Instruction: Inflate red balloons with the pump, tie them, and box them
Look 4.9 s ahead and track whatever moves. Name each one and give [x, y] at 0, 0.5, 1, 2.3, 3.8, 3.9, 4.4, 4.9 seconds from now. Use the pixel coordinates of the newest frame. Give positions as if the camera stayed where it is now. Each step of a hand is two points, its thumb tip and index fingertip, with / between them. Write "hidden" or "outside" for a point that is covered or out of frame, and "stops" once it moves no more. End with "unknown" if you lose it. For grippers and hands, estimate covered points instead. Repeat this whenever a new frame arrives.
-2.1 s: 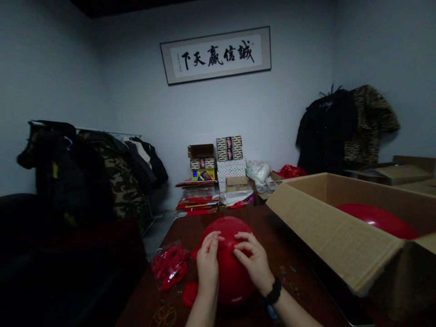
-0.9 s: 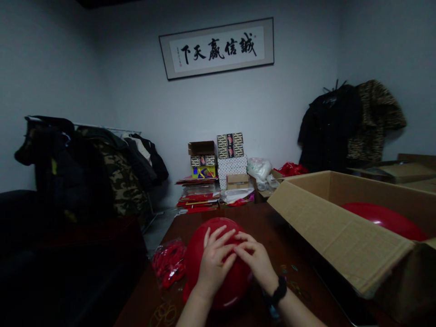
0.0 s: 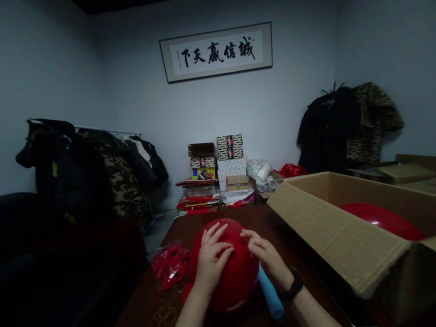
inflated red balloon: [225, 265] [229, 268] [229, 268] [230, 264] [230, 251] [230, 252] [224, 255] [219, 262]
left hand: [231, 248]/[235, 250] [237, 249]/[241, 250] [241, 252]/[246, 253] [237, 251]/[236, 251] [230, 251]/[235, 248] [230, 251]/[235, 249] [222, 251]/[224, 253] [226, 254]/[229, 253]
right hand: [247, 248]/[250, 257] [249, 238]/[250, 240] [247, 231]/[249, 244] [240, 256]/[235, 245] [236, 251]/[229, 249] [235, 250]/[229, 249] [236, 250]/[235, 250] [234, 254]/[231, 253]

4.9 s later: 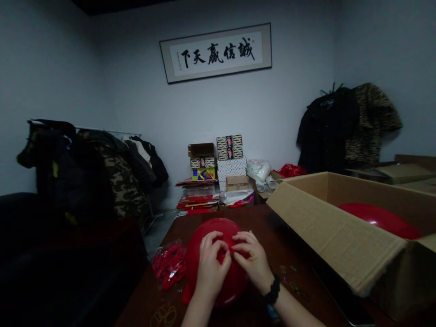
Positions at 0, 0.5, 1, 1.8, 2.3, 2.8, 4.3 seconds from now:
inflated red balloon: [219, 261] [220, 258] [226, 256] [250, 243] [275, 188] [306, 184] [341, 176]
left hand: [226, 253]/[229, 251] [224, 251]/[226, 251] [224, 252]/[228, 252] [249, 236]/[247, 216] [285, 219]/[285, 186] [324, 216]/[324, 182] [330, 185]/[327, 162]
right hand: [234, 252]/[231, 252] [232, 256]/[229, 250] [234, 255]/[232, 247] [263, 230]/[257, 227] [305, 218]/[298, 216] [369, 213]/[358, 210] [398, 176]/[399, 165]

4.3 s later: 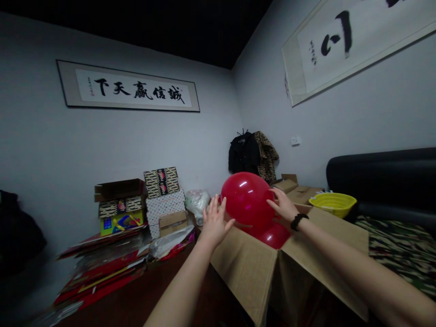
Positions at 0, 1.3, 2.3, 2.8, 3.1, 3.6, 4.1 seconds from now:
inflated red balloon: [247, 203] [249, 212] stops
left hand: [232, 219]/[226, 198] [237, 267]/[236, 239] outside outside outside outside outside
right hand: [269, 200]/[269, 192] [241, 247]/[239, 232] outside outside outside outside outside

